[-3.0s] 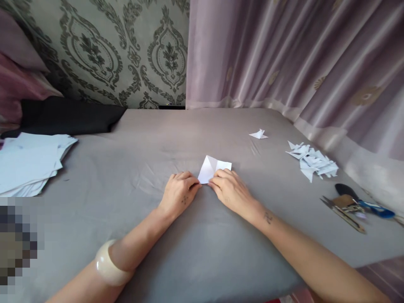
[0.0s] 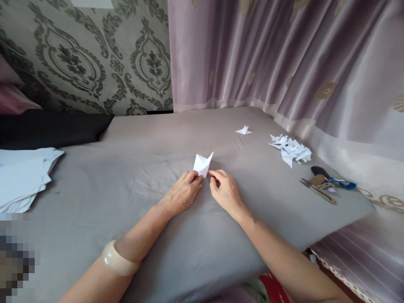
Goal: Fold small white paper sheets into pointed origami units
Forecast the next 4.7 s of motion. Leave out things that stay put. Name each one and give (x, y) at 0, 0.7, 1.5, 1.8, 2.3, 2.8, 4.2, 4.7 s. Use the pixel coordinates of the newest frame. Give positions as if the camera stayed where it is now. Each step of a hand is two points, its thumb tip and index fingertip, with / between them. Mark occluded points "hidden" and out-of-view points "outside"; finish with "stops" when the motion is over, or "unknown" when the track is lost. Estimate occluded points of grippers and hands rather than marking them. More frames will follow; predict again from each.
left hand: (202, 185)/(205, 179) (202, 191)/(204, 179) (195, 189)/(199, 187) (190, 185)/(194, 189) (190, 186)/(195, 184) (193, 189)/(196, 182) (185, 180)/(189, 181) (187, 181)/(194, 175)
right hand: (214, 179)/(208, 172) (209, 189)/(204, 176) (204, 190)/(199, 178) (202, 189)/(197, 179) (203, 189)/(199, 176) (203, 190)/(198, 176) (203, 192)/(196, 182) (204, 185)/(203, 172)

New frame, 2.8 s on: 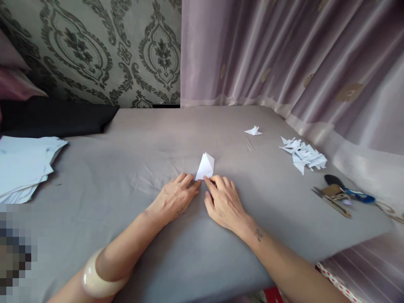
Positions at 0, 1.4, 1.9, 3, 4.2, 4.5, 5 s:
partly folded white paper sheet: (206, 167) (205, 167) (206, 169) (192, 171) (190, 169) stops
left hand: (197, 191)/(201, 183) (190, 181)/(193, 181) (191, 182)/(199, 176) (193, 182)/(198, 184) stops
right hand: (209, 193)/(204, 177) (209, 195)/(202, 183) (210, 187)/(209, 173) (204, 169)/(199, 166) (209, 183)/(205, 185) (211, 187)/(205, 189) (206, 186)/(203, 188)

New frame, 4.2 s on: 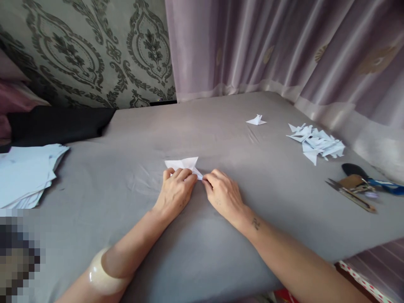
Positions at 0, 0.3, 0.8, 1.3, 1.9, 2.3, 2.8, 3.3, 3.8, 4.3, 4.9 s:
left hand: (194, 179)/(196, 180) (191, 182)/(194, 185) (191, 180)/(193, 183) (192, 176)/(191, 181) (192, 175)/(190, 182) (192, 176)/(191, 181) (192, 175)/(191, 182) (193, 176)/(191, 182) (191, 176)/(192, 182) (186, 178)/(185, 181) (186, 175)/(186, 178)
right hand: (206, 181)/(203, 183) (209, 185)/(203, 187) (203, 184)/(201, 186) (206, 181)/(205, 185) (207, 181)/(207, 183) (213, 188)/(200, 181) (211, 192)/(199, 182) (213, 191)/(203, 185) (207, 194)/(192, 187) (200, 193)/(192, 185) (199, 194)/(191, 183)

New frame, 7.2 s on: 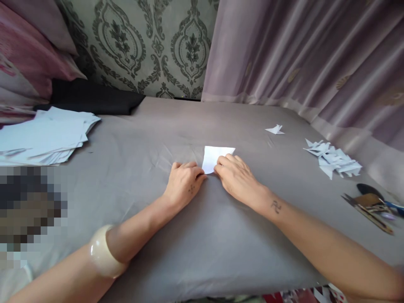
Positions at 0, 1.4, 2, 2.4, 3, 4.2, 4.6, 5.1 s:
left hand: (204, 175)/(203, 178) (200, 172)/(201, 170) (207, 175)/(217, 175) (216, 181)/(214, 179) (216, 182)/(218, 169) (214, 185)/(217, 171) (211, 181)/(211, 178) (210, 167)/(207, 168)
right hand: (220, 171)/(219, 178) (215, 166)/(214, 166) (215, 166)/(210, 164) (236, 160)/(231, 164) (227, 173)/(218, 169) (226, 178)/(216, 169) stops

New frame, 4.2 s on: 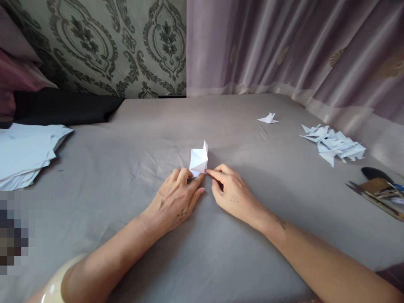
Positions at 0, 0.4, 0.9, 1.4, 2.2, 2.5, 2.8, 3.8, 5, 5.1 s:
left hand: (202, 190)/(205, 174) (198, 187)/(199, 182) (196, 171)/(194, 171) (201, 171)/(196, 173) (193, 172)/(193, 179) (193, 180)/(195, 173) (199, 176)/(197, 172) (195, 178)/(191, 183) stops
right hand: (216, 180)/(204, 171) (218, 181)/(203, 173) (219, 178)/(205, 172) (219, 181)/(206, 172) (220, 181)/(202, 175) (220, 179)/(203, 172) (221, 179)/(204, 172) (219, 182)/(201, 178) (210, 191)/(201, 175) (210, 191)/(200, 176)

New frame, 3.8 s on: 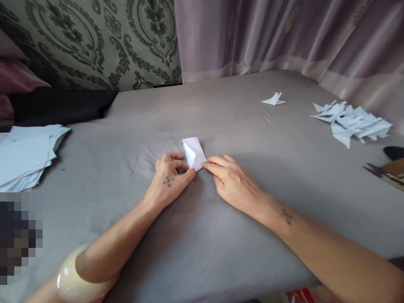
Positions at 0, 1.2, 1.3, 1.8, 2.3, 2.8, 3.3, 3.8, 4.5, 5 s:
partly folded white paper sheet: (194, 154) (194, 154) (194, 154) (193, 153) (191, 155) (192, 155) (193, 155) (194, 154) (203, 147) (214, 176)
left hand: (194, 170)/(191, 175) (192, 171)/(189, 175) (193, 171)/(189, 175) (191, 172)/(189, 176) (177, 158)/(177, 165) (181, 162)/(182, 167) (185, 165)/(189, 158) (185, 168)/(188, 155) (178, 160)/(178, 153) (213, 170)/(213, 158)
right hand: (219, 173)/(201, 170) (210, 182)/(200, 167) (210, 183)/(199, 168) (204, 185)/(195, 172) (200, 191)/(191, 177) (206, 181)/(199, 169) (211, 169)/(201, 164) (210, 163)/(206, 167) (222, 143)/(224, 140) (231, 161)/(232, 145)

